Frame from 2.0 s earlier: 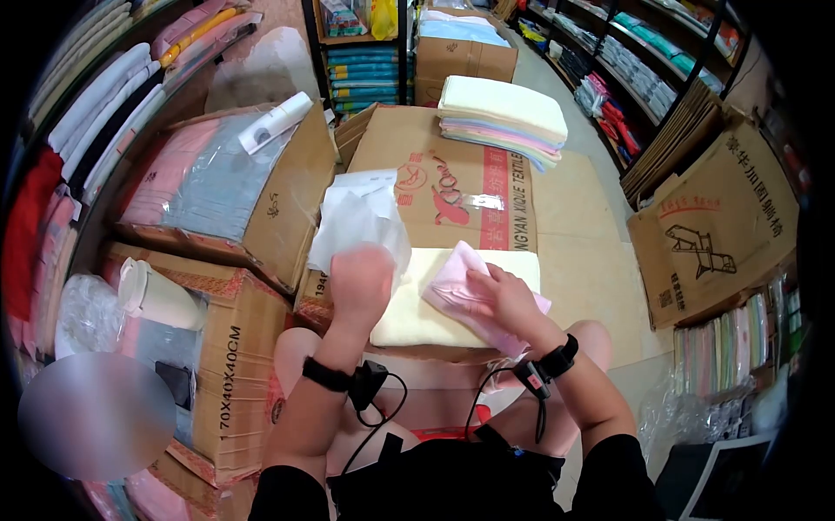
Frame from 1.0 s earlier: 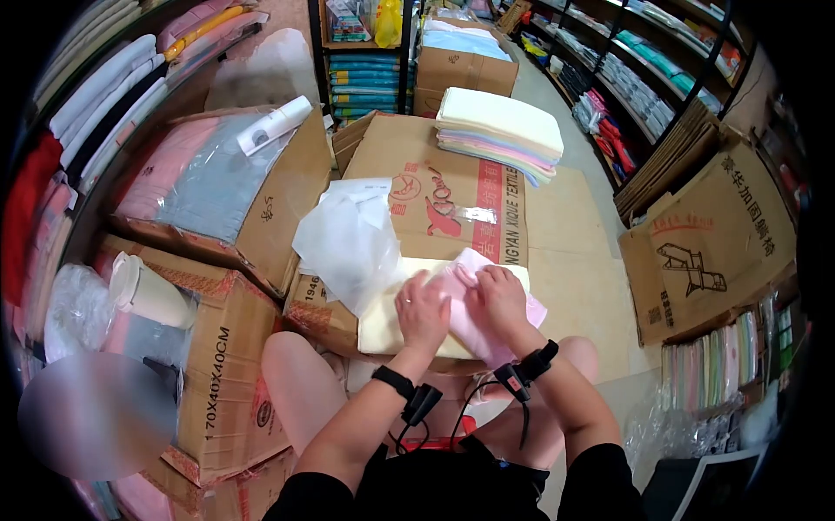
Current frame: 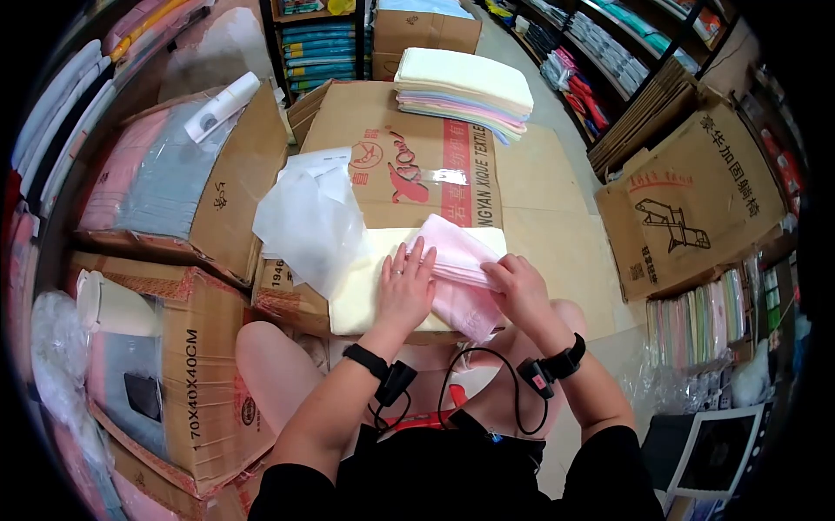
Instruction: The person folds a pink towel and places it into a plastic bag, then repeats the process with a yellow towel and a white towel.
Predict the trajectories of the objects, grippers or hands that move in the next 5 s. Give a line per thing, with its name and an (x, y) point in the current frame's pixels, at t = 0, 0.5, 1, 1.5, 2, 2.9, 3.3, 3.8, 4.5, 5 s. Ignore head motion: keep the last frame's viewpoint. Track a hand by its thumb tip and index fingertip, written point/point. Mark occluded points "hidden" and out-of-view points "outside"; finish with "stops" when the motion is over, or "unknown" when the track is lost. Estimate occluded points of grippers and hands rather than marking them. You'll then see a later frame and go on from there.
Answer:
pink towel: (461, 275) (448, 272) (458, 275) (451, 275) (455, 276) (456, 285) (433, 277) (439, 281) (447, 295) (439, 282)
left hand: (431, 281)/(432, 249) (472, 334)/(474, 315) (443, 276)/(439, 255) (409, 263)/(381, 249) (415, 267)/(387, 261) (438, 278)/(429, 252) (415, 263)/(404, 250) (414, 279)/(410, 264) (394, 278)/(396, 268) (343, 258)/(328, 248)
right hand: (493, 284)/(488, 270) (485, 294)/(480, 278) (472, 309)/(472, 290) (448, 263)/(459, 224) (457, 283)/(441, 259) (463, 279)/(461, 246) (436, 291)/(440, 251) (450, 311)/(429, 261) (443, 311)/(415, 283) (455, 306)/(431, 263)

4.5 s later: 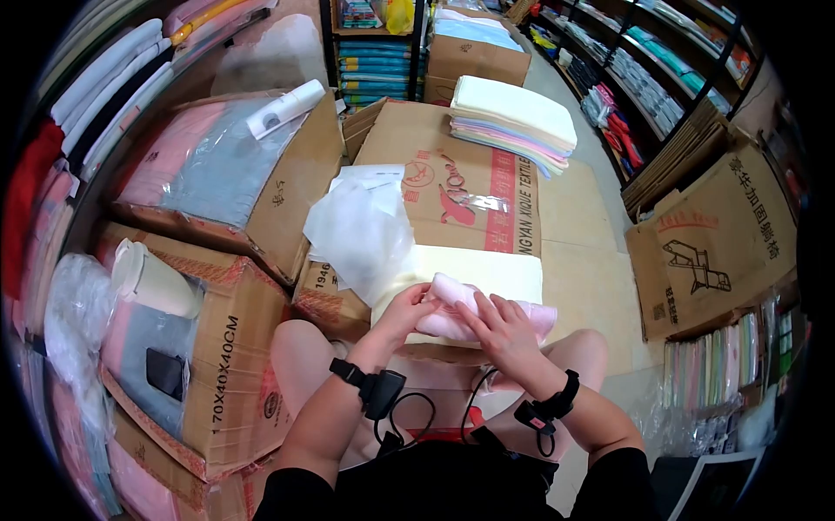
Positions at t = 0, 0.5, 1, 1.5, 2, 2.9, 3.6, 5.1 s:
pink towel: (485, 313) (480, 300) (533, 268) (513, 303) (502, 323) (498, 305) (493, 307) (502, 327)
frosted plastic bag: (360, 242) (356, 234) (433, 246) (425, 261) (423, 264) (470, 222) (449, 245) (478, 212)
left hand: (436, 292)/(438, 284) (389, 268)/(376, 257) (441, 276)/(441, 271) (448, 289)/(451, 292) (451, 280)/(447, 280) (477, 295)/(457, 267) (475, 325)/(470, 326) (482, 331)/(482, 309)
right hand: (480, 327)/(459, 298) (492, 324)/(475, 280) (538, 303)/(547, 251) (514, 327)/(509, 286) (495, 339)/(482, 309) (511, 322)/(519, 281) (504, 321)/(508, 286) (510, 323)/(493, 311)

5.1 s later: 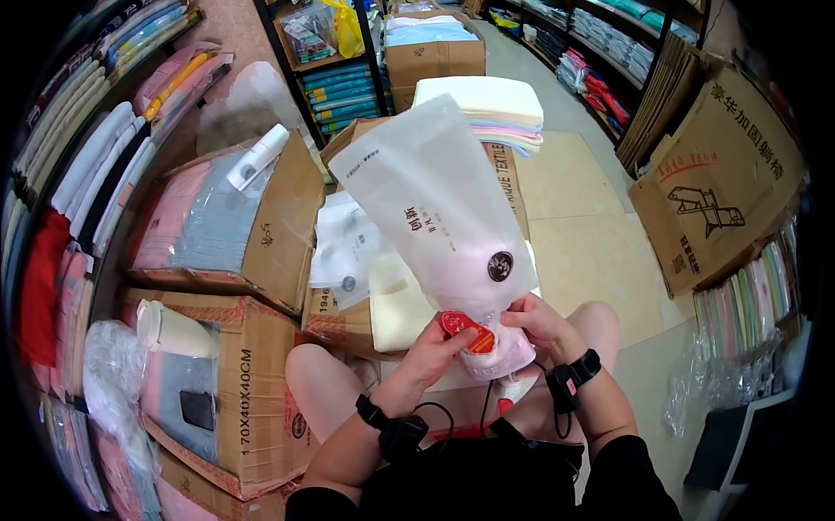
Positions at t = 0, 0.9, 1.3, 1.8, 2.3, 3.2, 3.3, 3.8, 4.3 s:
pink towel: (491, 317) (472, 307) (476, 311) (471, 308) (474, 290) (469, 302) (465, 302) (468, 318) (458, 283)
frosted plastic bag: (440, 211) (425, 229) (436, 237) (447, 243) (430, 252) (425, 279) (419, 280) (427, 290) (406, 240)
left hand: (468, 324)/(468, 302) (454, 303)/(428, 282) (451, 299)/(449, 287) (422, 295)/(415, 299) (462, 322)/(455, 320) (450, 307)/(428, 289) (464, 305)/(444, 288) (451, 289)/(450, 283) (468, 275)/(467, 271)
right hand: (496, 311)/(480, 302) (467, 327)/(462, 300) (469, 327)/(474, 300) (467, 323)/(473, 301) (471, 318)/(482, 298) (503, 306)/(522, 293) (499, 306)/(516, 297) (483, 316)/(482, 303) (485, 312)/(488, 286)

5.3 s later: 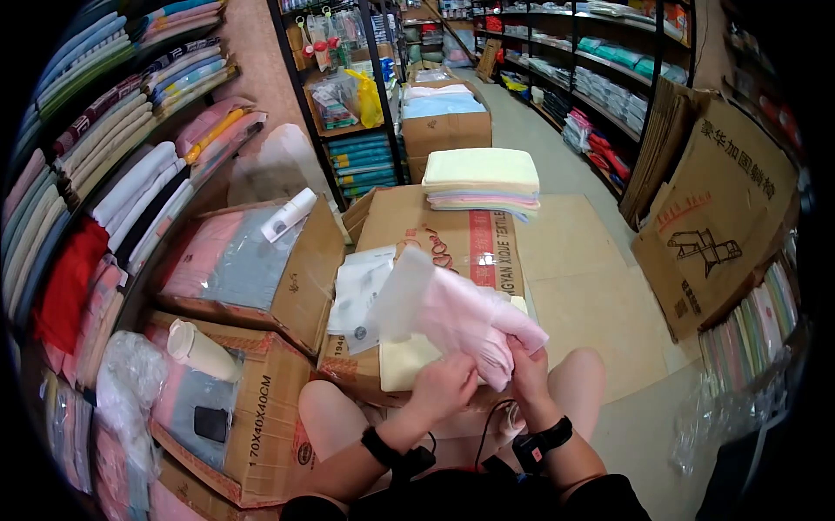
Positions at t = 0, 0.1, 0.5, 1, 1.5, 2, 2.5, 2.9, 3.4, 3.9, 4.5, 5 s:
pink towel: (480, 326) (482, 323) (463, 328) (470, 309) (472, 315) (474, 312) (460, 322) (456, 326) (470, 322) (467, 337) (463, 350) (459, 361)
frosted plastic bag: (444, 309) (459, 298) (453, 306) (456, 283) (451, 297) (464, 309) (455, 313) (453, 323) (469, 320) (465, 335) (461, 348) (458, 360)
left hand: (473, 367)/(470, 357) (467, 350)/(460, 338) (460, 325)/(457, 324) (476, 349)/(466, 343) (460, 352)/(460, 343) (479, 375)/(477, 373) (474, 334)/(460, 332) (464, 347)/(456, 346) (485, 383)/(477, 377) (472, 385)/(461, 377) (405, 317)/(409, 317) (409, 322)/(408, 322)
right hand: (507, 333)/(507, 316) (501, 341)/(505, 317) (485, 361)/(485, 331) (490, 348)/(493, 331) (502, 334)/(499, 317) (496, 340)/(501, 320) (481, 361)/(488, 326) (469, 369)/(471, 347) (482, 353)/(487, 334) (500, 340)/(487, 330) (492, 370)/(484, 349) (510, 330)/(501, 333)

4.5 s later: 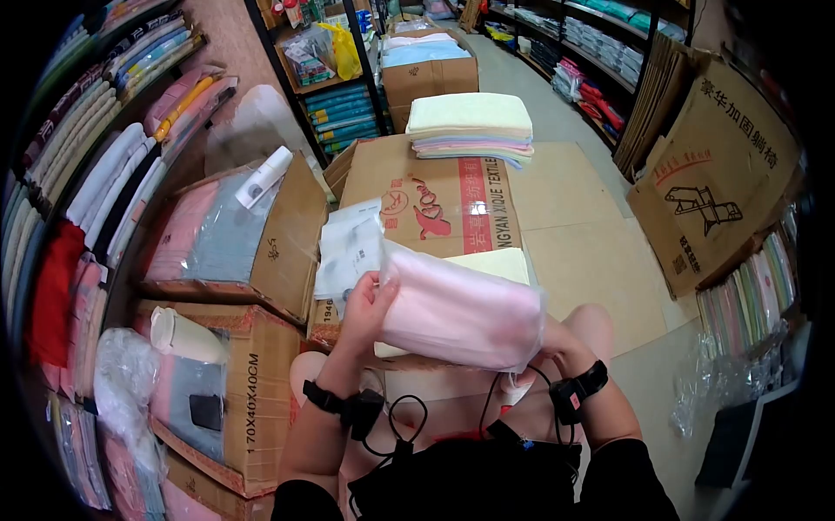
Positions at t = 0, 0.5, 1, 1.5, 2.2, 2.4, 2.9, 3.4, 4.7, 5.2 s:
pink towel: (462, 311) (458, 324) (460, 317) (447, 295) (449, 296) (442, 298) (471, 303) (470, 334) (466, 359) (470, 366)
frosted plastic bag: (459, 310) (457, 323) (459, 316) (444, 295) (446, 296) (441, 298) (470, 303) (470, 329) (464, 352) (469, 359)
left hand: (394, 278)/(400, 277) (400, 283)/(399, 283) (410, 287)/(405, 281) (427, 274)/(408, 249) (405, 289)/(379, 274) (455, 338)/(452, 293) (451, 315)/(448, 280) (438, 310)/(438, 282) (405, 325)/(408, 317) (463, 351)/(457, 343)
right hand: (495, 334)/(484, 309) (513, 288)/(502, 290) (509, 286)/(499, 278) (508, 269)/(500, 276) (499, 302)/(504, 312) (482, 303)/(490, 315) (514, 282)/(519, 233) (507, 301)/(501, 273) (512, 309)/(498, 315) (485, 339)/(481, 333)

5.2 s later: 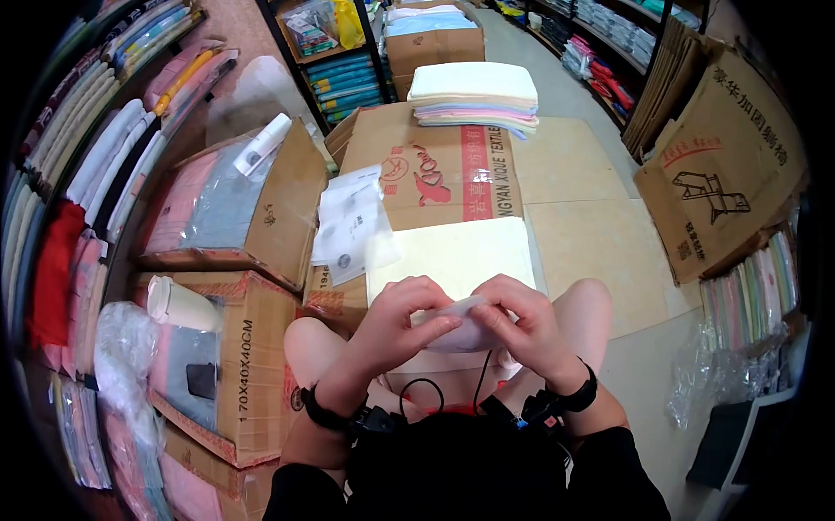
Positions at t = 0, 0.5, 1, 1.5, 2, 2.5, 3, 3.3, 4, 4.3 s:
pink towel: (459, 335) (463, 343) (465, 340) (465, 340) (475, 336) (484, 328) (482, 343) (487, 341) (475, 324) (469, 324)
frosted plastic bag: (459, 327) (463, 335) (465, 335) (465, 336) (475, 332) (483, 325) (482, 338) (487, 338) (471, 320) (468, 320)
left hand: (453, 318)/(447, 310) (460, 324)/(449, 321) (456, 318)/(454, 314) (461, 320)/(459, 316) (447, 334)/(439, 332) (423, 335)/(414, 334) (470, 321)/(459, 307) (476, 328)/(465, 326) (405, 327)/(410, 300) (415, 311)/(426, 296)
right hand: (476, 306)/(472, 300) (478, 312)/(478, 307) (470, 309)/(476, 306) (474, 311)/(479, 308) (505, 308)/(509, 308) (541, 297)/(540, 295) (507, 304)/(509, 302) (505, 308)/(508, 306) (544, 269)/(542, 271) (530, 260)/(532, 250)

